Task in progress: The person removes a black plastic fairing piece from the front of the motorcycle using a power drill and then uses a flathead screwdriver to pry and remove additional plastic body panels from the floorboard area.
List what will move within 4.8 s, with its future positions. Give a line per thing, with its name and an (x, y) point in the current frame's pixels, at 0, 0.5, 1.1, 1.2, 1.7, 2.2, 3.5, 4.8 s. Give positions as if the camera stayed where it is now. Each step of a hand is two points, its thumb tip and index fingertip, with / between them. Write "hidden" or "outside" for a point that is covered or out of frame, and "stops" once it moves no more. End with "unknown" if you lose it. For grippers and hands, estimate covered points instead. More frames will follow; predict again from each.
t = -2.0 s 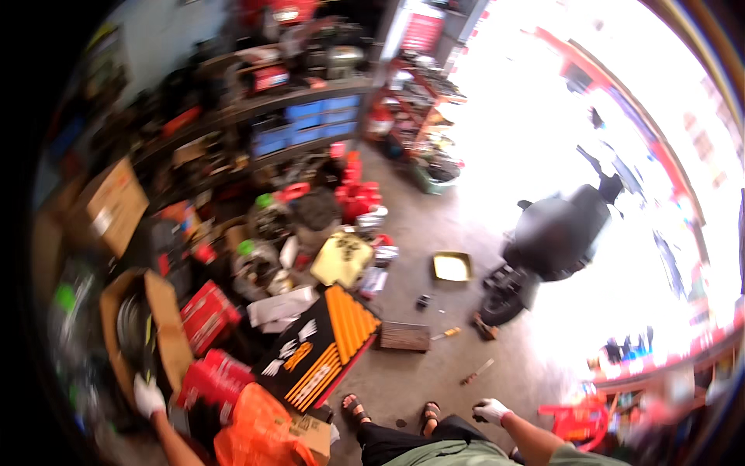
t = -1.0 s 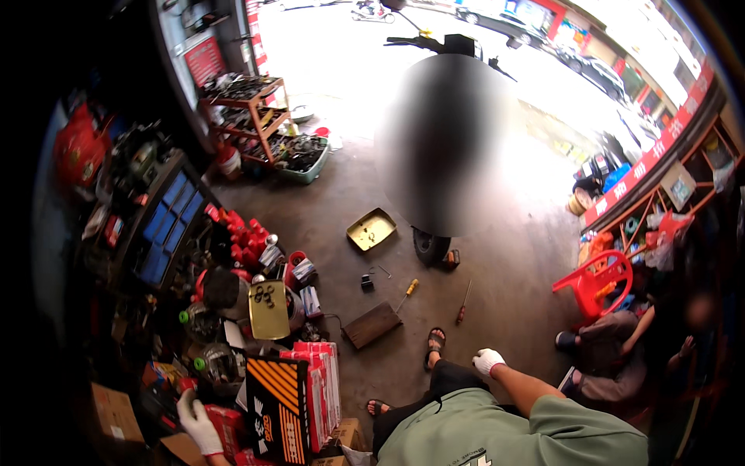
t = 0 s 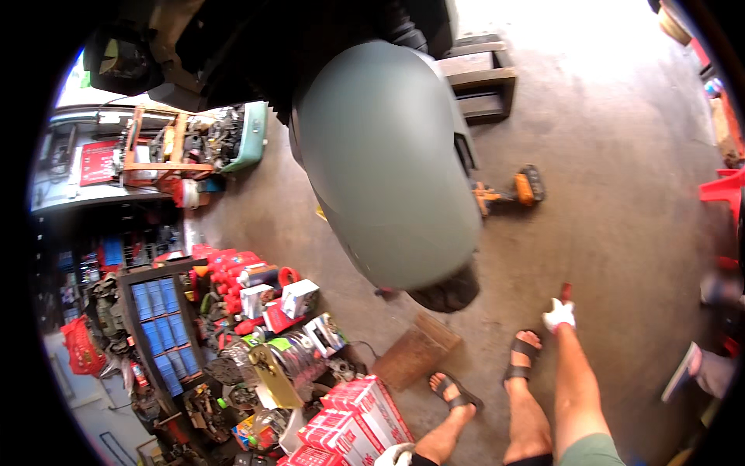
long red-handled screwdriver: (566, 291) (574, 366) hidden hidden hidden (641, 9) (620, 114) (649, 8)
left hand: (409, 455)/(411, 446) (432, 464)/(437, 451) (554, 432)/(574, 360) (538, 361)/(561, 283) (428, 27)/(454, 24) (444, 38)/(442, 30) (434, 32)/(421, 31) (432, 39)/(425, 33)
right hand: (550, 317)/(559, 302) (564, 376)/(566, 369) unknown

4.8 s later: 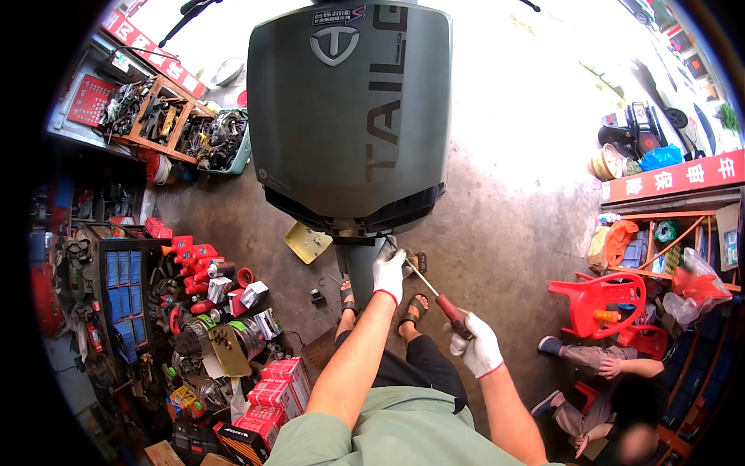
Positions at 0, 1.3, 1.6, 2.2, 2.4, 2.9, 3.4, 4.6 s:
long red-handled screwdriver: (433, 291) (441, 286) (443, 285) (441, 286) (439, 286) (439, 287) (438, 286) (440, 309)
left hand: (401, 252)/(400, 243) (448, 284)/(453, 281) (448, 284)/(452, 280) (450, 289)/(452, 285) (448, 286)/(452, 282) (451, 290)/(452, 283) (432, 278)/(437, 271) (405, 244)/(410, 249)
right hand: (466, 317)/(455, 311) (468, 322)/(462, 309) (477, 313)/(475, 300) (475, 317)/(476, 304) (473, 319)/(471, 308) (477, 318)/(468, 310) (478, 318)/(475, 306) (461, 344)/(459, 331)

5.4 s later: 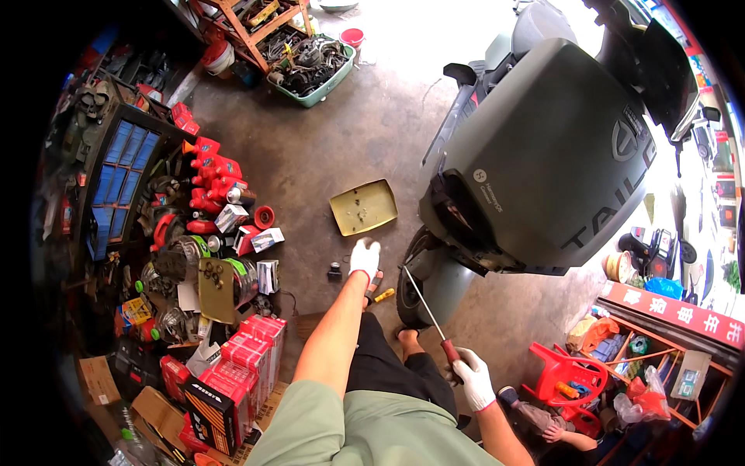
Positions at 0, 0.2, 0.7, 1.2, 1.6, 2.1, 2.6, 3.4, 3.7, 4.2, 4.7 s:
long red-handled screwdriver: (436, 326) (423, 310) (406, 301) (394, 293) (393, 290) (390, 280) (386, 276) (383, 275) stops
left hand: (376, 242)/(369, 235) (398, 295)/(410, 298) (396, 334)/(395, 319) (373, 320)/(370, 309) (370, 316)/(365, 303) (369, 299)/(366, 294) (346, 306)/(345, 292) (340, 295)/(345, 292) (339, 294)/(341, 290) (333, 287)/(334, 279) (332, 287)/(337, 284)
right hand: (456, 363)/(451, 352) (436, 341)/(430, 330) (419, 275)/(413, 274) (428, 259)/(421, 261) (428, 260)/(421, 261) (423, 256)/(416, 257) (402, 261)/(397, 260) (404, 258)/(397, 257) stops

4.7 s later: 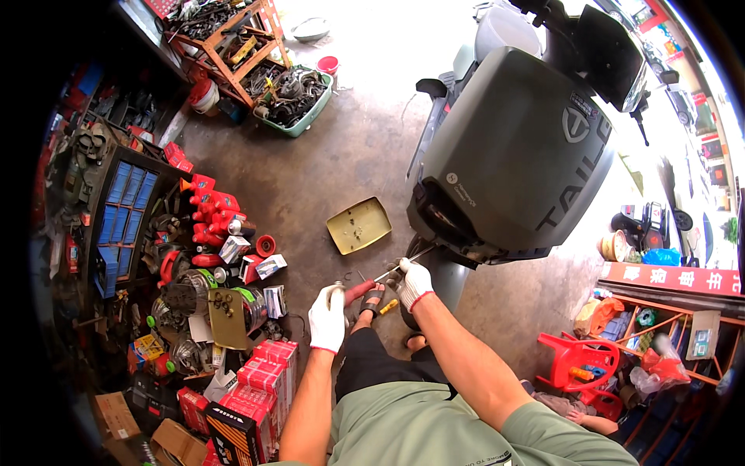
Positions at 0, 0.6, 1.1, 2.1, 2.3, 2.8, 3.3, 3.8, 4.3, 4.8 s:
long red-handled screwdriver: (383, 276) (382, 276) (384, 278) (382, 281) (382, 285) (381, 280) (397, 301) (413, 319) (428, 337) (474, 353)
left hand: (338, 295)/(342, 293) (346, 298)/(341, 285) (337, 294)/(341, 292) (347, 300)/(348, 297) (353, 285)/(354, 283) (435, 247)/(436, 254) (432, 248)/(429, 249) (420, 254)/(424, 260) (372, 252)/(366, 253) (370, 300)/(368, 301)
right hand: (402, 261)/(397, 261) (405, 260)/(398, 261) (404, 263)/(400, 262) (396, 265)/(395, 268) (395, 270)/(393, 273) (402, 280)/(399, 280) (408, 290)/(403, 296) (394, 302)/(391, 310) (421, 340)/(423, 342) (470, 361)/(469, 360)

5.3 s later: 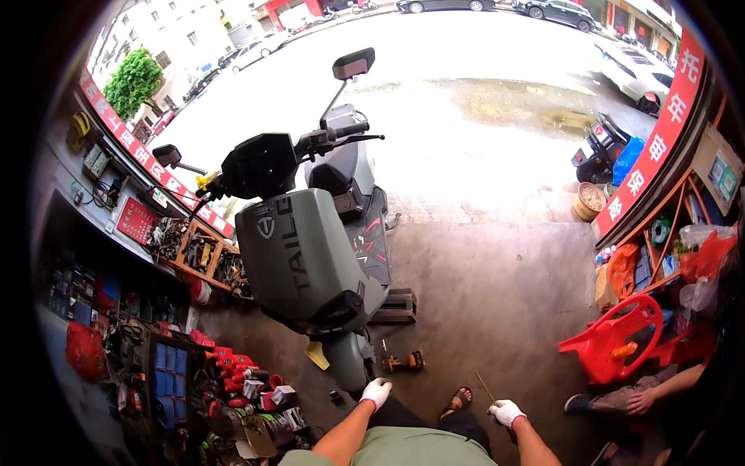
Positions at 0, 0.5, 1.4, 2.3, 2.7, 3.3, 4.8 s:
long red-handled screwdriver: (494, 401) (478, 348) (476, 191) (381, 167) (348, 146) (316, 167) (352, 181)
left hand: (389, 384)/(389, 384) (465, 325)/(470, 329) (393, 132)/(382, 134) (315, 164)/(311, 170) (333, 179)/(326, 188) (302, 202)/(302, 206) (323, 206)/(323, 195)
right hand: (490, 409)/(488, 413) (478, 357)/(479, 363) (493, 203)/(491, 200) (399, 150)/(388, 152) (362, 127)/(353, 132) (324, 136)/(316, 143) (267, 161)/(254, 159)

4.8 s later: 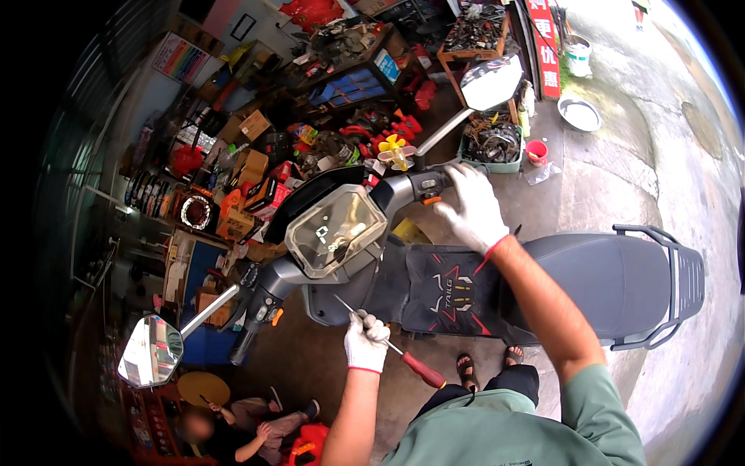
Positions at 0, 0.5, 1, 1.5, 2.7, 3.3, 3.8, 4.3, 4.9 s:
long red-handled screwdriver: (396, 349) (371, 368) (373, 365) (358, 349) (352, 324) (348, 329) (342, 329) (330, 332) (326, 328)
left hand: (348, 312)/(360, 314) (334, 343)/(346, 344) (338, 343)/(348, 342) (329, 322)/(338, 324) (348, 317)/(358, 325) (342, 321)/(351, 324) (338, 321)/(346, 325) (326, 323)/(334, 327) (319, 323)/(329, 327)
right hand: (440, 207)/(450, 174) (435, 203)/(433, 165) (441, 200)/(439, 167) (443, 188)/(447, 166) (263, 340)/(278, 309) (230, 332)/(234, 304) (248, 335)/(251, 308) (305, 345)/(307, 323) (259, 334)/(285, 329)

